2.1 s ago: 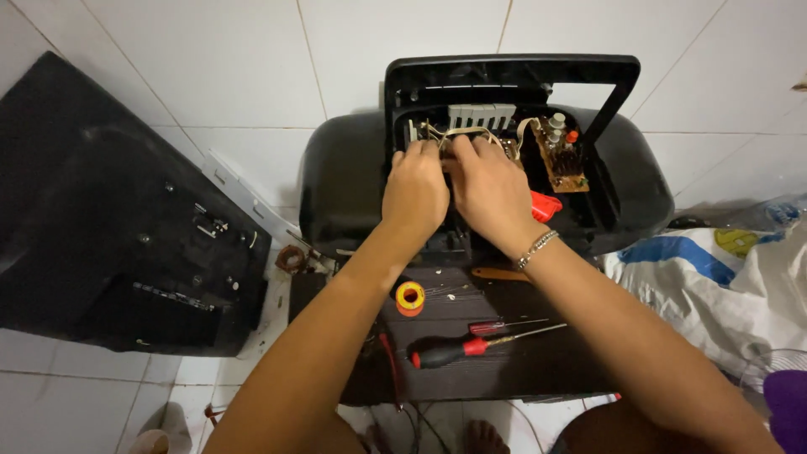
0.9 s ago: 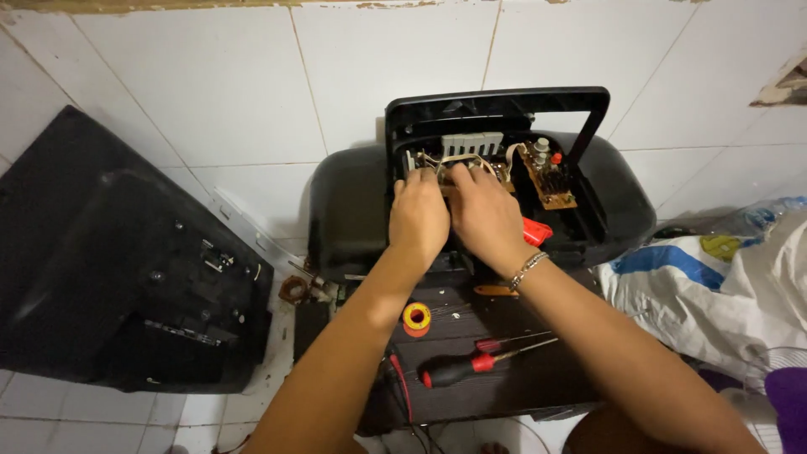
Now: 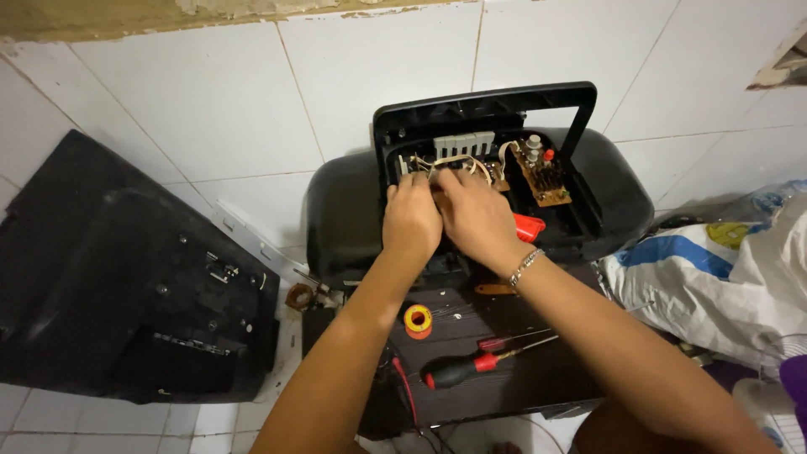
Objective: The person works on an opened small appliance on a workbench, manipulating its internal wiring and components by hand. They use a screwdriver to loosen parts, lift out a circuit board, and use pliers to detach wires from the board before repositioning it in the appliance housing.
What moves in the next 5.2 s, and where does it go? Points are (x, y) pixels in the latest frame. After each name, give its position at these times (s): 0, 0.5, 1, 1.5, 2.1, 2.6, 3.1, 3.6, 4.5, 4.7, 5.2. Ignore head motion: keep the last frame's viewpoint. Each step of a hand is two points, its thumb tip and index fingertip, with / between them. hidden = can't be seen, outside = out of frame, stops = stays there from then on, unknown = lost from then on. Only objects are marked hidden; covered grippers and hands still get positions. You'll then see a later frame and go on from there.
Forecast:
red utility knife: (525, 226) (538, 211) (510, 242) (520, 228) (533, 212) (538, 215) (531, 210) (531, 205) (526, 204) stops
left hand: (420, 202)/(426, 182) (424, 195)/(424, 183) (437, 191)/(416, 160) (437, 186)/(428, 168) stops
right hand: (439, 195)/(442, 188) (460, 180)/(463, 173) (463, 176)/(462, 175) (450, 170)/(453, 173) (452, 174)/(454, 180) (452, 178)/(454, 179) (449, 175)/(448, 178) (449, 177)/(453, 184) (450, 177)/(446, 177) stops

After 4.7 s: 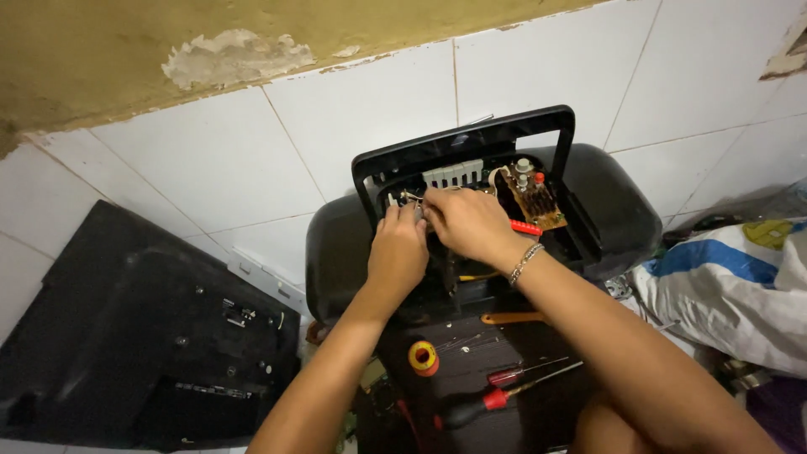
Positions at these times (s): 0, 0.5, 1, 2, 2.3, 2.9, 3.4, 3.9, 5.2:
long brown circuit board: hidden hidden hidden hidden hidden (417, 215) (408, 215) (415, 234) (408, 257)
red utility knife: (521, 227) (519, 230) (519, 234) (518, 232) (516, 234) hidden hidden (528, 257) (528, 257)
orange-handled paintbrush: (517, 318) (517, 318) (517, 318) (517, 318) (517, 318) (517, 318) (517, 318) (519, 318) (455, 210)
left hand: (423, 223)/(417, 207) (424, 224)/(416, 208) (424, 229)/(413, 208) (420, 228)/(415, 207) (420, 228)/(416, 207) (417, 228)/(412, 206) (411, 214)/(407, 197) (397, 194)/(413, 196) (397, 179)/(417, 206)
right hand: (434, 211)/(431, 210) (432, 211)/(432, 210) (432, 210)/(437, 210) (426, 214)/(435, 209) (427, 213)/(433, 205) (442, 211)/(450, 202) (475, 235)/(475, 223) (546, 327)/(555, 337) (432, 214)/(432, 202)

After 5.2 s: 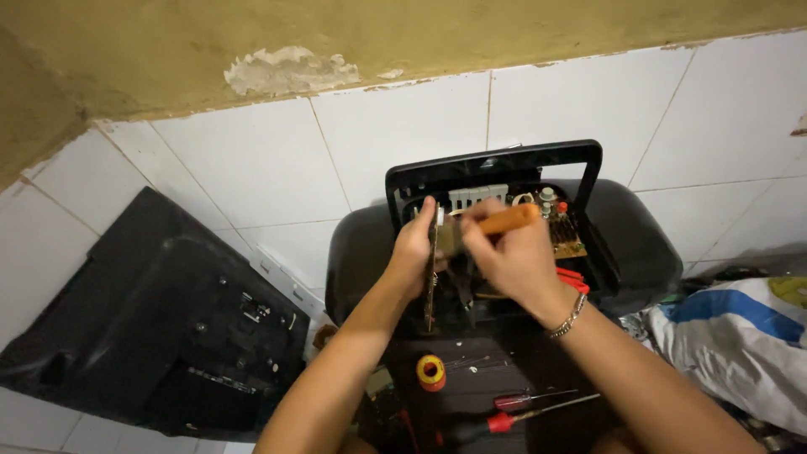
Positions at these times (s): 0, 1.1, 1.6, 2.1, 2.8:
long brown circuit board: (432, 270) (426, 286) (438, 274) (434, 269) (435, 260)
orange-handled paintbrush: (485, 227) hidden hidden hidden (530, 237)
left hand: (430, 194)/(446, 222) (425, 245)/(430, 255) (424, 242)/(433, 251) (435, 228)/(448, 237) (414, 194)/(452, 207)

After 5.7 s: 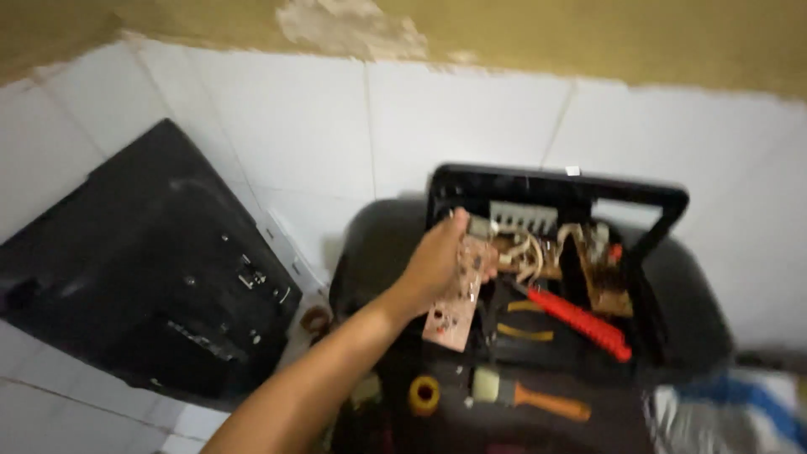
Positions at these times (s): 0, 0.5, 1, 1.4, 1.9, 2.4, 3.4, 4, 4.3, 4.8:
long brown circuit board: (459, 288) (464, 307) (466, 322) (468, 302) (497, 254) (500, 254) (499, 260) (499, 269) (500, 255) (470, 311)
red utility knife: (574, 318) (574, 318) (574, 318) (540, 320) (581, 291) (569, 281) hidden (644, 358) (662, 355) (587, 270)
left hand: (462, 224)/(474, 235) (473, 241)/(480, 235) (492, 264)/(498, 256) (503, 265)/(501, 248) (495, 266)/(495, 243) (501, 266)/(499, 241) (498, 271)/(501, 246) (499, 275)/(499, 250) (496, 269)/(495, 244) (500, 245)/(507, 248)

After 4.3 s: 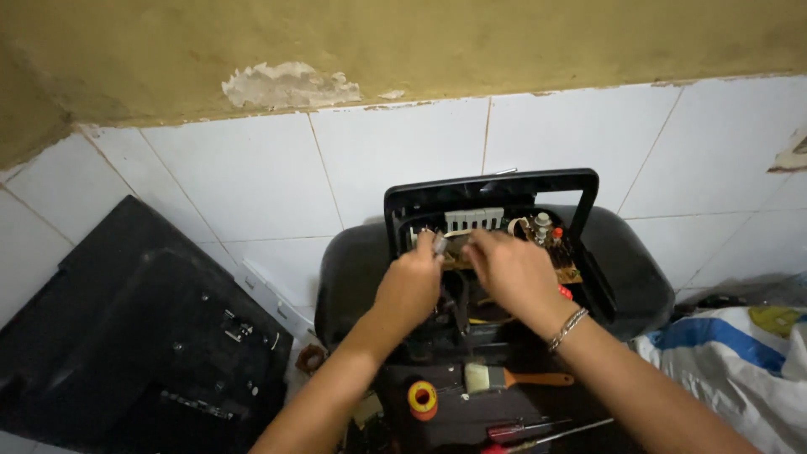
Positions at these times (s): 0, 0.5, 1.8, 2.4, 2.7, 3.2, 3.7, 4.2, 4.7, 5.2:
long brown circuit board: (439, 250) (423, 305) (432, 301) (430, 304) (427, 304) (422, 298) (420, 284) (433, 293) (426, 301) (418, 286)
red utility knife: (562, 293) (486, 243) hidden (577, 307) (577, 310) (514, 298) stops
dark long-nose pliers: (459, 311) (459, 311) (459, 311) (459, 311) (459, 311) (458, 307) (516, 226) (505, 259) (494, 268) (492, 268)
left hand: (439, 263)/(432, 241) (432, 241)/(440, 242) (448, 248)/(442, 235) (438, 247)/(436, 246) (433, 245)/(432, 245) (429, 237)/(429, 239) (434, 240)/(427, 234) (453, 247)/(446, 241) (450, 252)/(441, 248) (449, 257)/(443, 250)
right hand: (471, 253)/(475, 247) (473, 245)/(475, 232) (495, 285)/(494, 267) (505, 296)/(501, 282) (504, 291)/(495, 279) (477, 299)/(462, 292) (500, 270)/(512, 259) (515, 287)/(529, 277) (514, 289)/(521, 273) (514, 292)/(524, 281)

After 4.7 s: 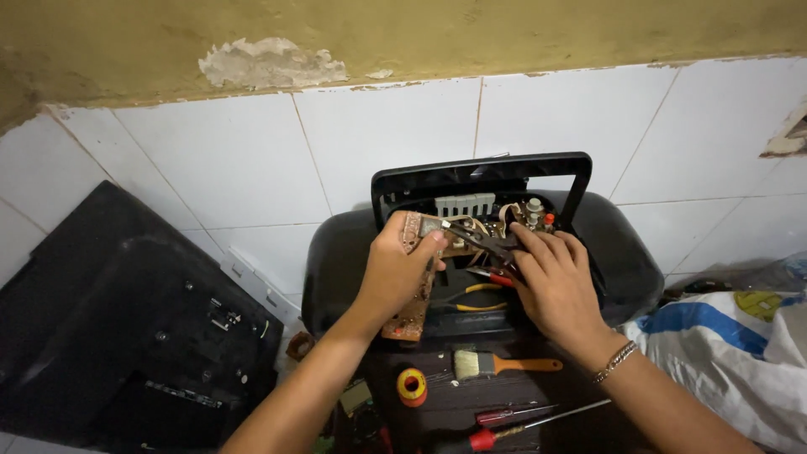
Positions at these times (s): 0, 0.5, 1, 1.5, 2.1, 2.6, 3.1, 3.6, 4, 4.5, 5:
long brown circuit board: (415, 284) (407, 268) (406, 268) (417, 267) (411, 273) (407, 275) (408, 271) (413, 276) (414, 278) stops
dark long-nose pliers: (487, 250) (485, 250) (488, 260) (483, 278) (487, 265) (478, 274) (479, 275) (479, 277) (472, 276) (478, 276) (480, 273)
left hand: (441, 233)/(432, 228) (439, 238)/(434, 230) (428, 223)/(424, 212) (439, 234)/(441, 218) (436, 225)/(440, 215) (430, 233)/(434, 225) (427, 224)/(434, 219) (430, 228)/(436, 225) (431, 228)/(437, 224) (428, 216)/(443, 212) (435, 224)/(443, 221)
right hand: (506, 271)/(514, 256) (506, 274)/(517, 264) (494, 281)/(497, 290) (515, 281)/(509, 305) (491, 286)/(496, 298) (498, 278)/(492, 303) (502, 274)/(490, 304) (503, 274)/(480, 307) (498, 275)/(468, 306) (505, 271)/(468, 293) (505, 269)/(497, 304)

